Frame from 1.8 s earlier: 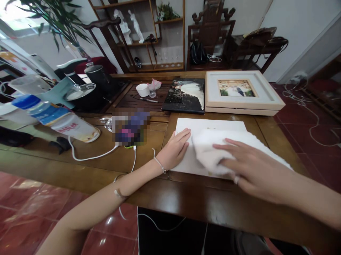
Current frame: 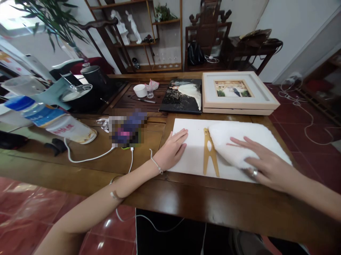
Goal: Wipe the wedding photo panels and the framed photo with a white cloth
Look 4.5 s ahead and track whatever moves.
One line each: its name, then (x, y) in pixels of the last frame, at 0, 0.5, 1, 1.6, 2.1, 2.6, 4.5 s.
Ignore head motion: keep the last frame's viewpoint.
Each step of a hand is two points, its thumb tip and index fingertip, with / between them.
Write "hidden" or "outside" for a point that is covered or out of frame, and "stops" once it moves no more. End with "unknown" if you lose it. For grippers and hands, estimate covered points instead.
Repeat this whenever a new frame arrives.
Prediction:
white cloth: (246, 145) (244, 132) (251, 160) (229, 154) (223, 132) (207, 161) hidden
right hand: (248, 166)/(244, 169) (241, 148)/(236, 149) (250, 185)/(246, 187) (220, 176)/(212, 177) (218, 149)/(210, 147) (203, 192)/(195, 189) unknown

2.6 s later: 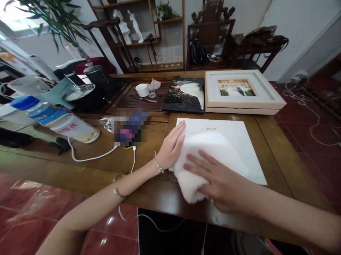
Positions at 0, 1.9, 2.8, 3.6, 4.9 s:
white cloth: (210, 161) hidden (254, 186) (226, 157) (226, 160)
left hand: (183, 135)/(189, 125) (188, 145)/(194, 133) stops

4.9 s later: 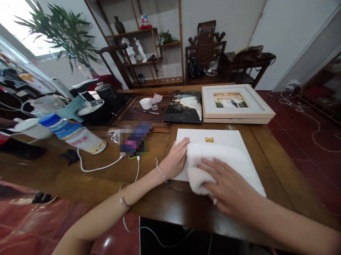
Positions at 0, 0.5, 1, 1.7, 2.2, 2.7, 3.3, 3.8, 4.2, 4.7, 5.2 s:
white cloth: (221, 166) (211, 140) (226, 167) (206, 133) (254, 161) (243, 139) (261, 187) (239, 145) (218, 176) (219, 138) (225, 151)
left hand: (185, 154)/(194, 143) (183, 145)/(187, 135) (188, 151)/(193, 145) (189, 153)/(196, 145) (188, 154)/(195, 145) stops
right hand: (210, 194)/(201, 186) (200, 158)/(194, 154) (215, 192)/(204, 183) (198, 142)/(196, 144) (252, 186)/(250, 189) (241, 154)/(235, 155) (249, 208)/(240, 208) (223, 145)/(221, 150) (217, 206)/(208, 200) (214, 156)/(199, 149) (225, 174)/(204, 168)

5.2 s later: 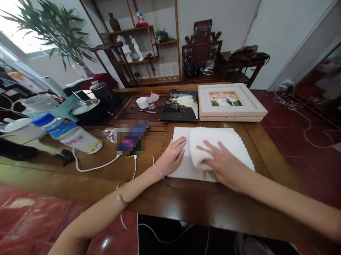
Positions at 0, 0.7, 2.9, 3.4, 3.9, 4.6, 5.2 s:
white cloth: (220, 148) (218, 168) hidden (315, 176) (265, 167) (254, 173) (254, 173)
white wedding photo panel with gold stand: (191, 156) (191, 156) (265, 121) (232, 151) (178, 101) (164, 94) (161, 94)
dark wedding photo panel: (181, 106) (181, 106) (181, 106) (181, 106) (181, 106) (181, 106) (173, 111)
left hand: (183, 151)/(189, 142) (182, 146)/(186, 136) (185, 150)/(193, 139) (187, 163)/(191, 150) (152, 115)/(151, 112) (173, 123)/(174, 121) (173, 110)/(172, 111)
right hand: (219, 169)/(199, 164) (206, 192)/(203, 191) unknown

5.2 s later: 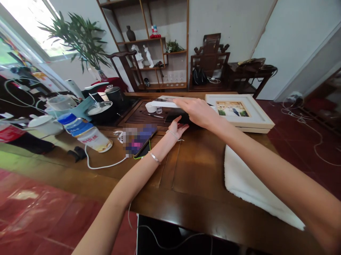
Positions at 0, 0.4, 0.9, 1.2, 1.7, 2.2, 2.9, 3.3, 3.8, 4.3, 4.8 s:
white cloth: (256, 182) (256, 182) (256, 182) (256, 182) (256, 182) (256, 182) (256, 182) (256, 182) (296, 161) (281, 156) (268, 151)
white wedding photo panel with gold stand: (173, 103) (174, 102) (182, 113) (183, 114) (187, 115) stops
dark wedding photo panel: (181, 118) (183, 128) (181, 166) (179, 172) (176, 179) (176, 179) (191, 189) (192, 180) (195, 175) (211, 161) (219, 160)
left hand: (181, 117)/(181, 118) (173, 134)/(172, 133) (171, 192)/(164, 186) unknown
right hand: (189, 108)/(174, 102) (188, 108)/(172, 100) (182, 121)/(171, 116) (185, 124)/(173, 118) (188, 131)/(177, 123) (209, 123)/(202, 118) (240, 128)/(238, 119) (240, 158)/(234, 139) (296, 167)/(297, 142) unknown

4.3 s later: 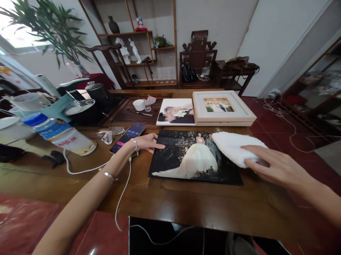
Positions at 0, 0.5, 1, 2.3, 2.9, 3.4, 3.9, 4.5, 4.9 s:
white cloth: (256, 146) (246, 143) (231, 146) (236, 146) (229, 181) (236, 136) (222, 167) (217, 156) (218, 148)
dark wedding photo panel: (194, 156) (202, 154) stops
left hand: (167, 147)/(165, 145) (171, 147)/(164, 143) (179, 151)/(175, 136) (180, 151)/(178, 136) (176, 147)/(177, 135) (177, 147)/(177, 135) (176, 147)/(177, 136) (174, 145)/(176, 136) (173, 145)/(176, 136)

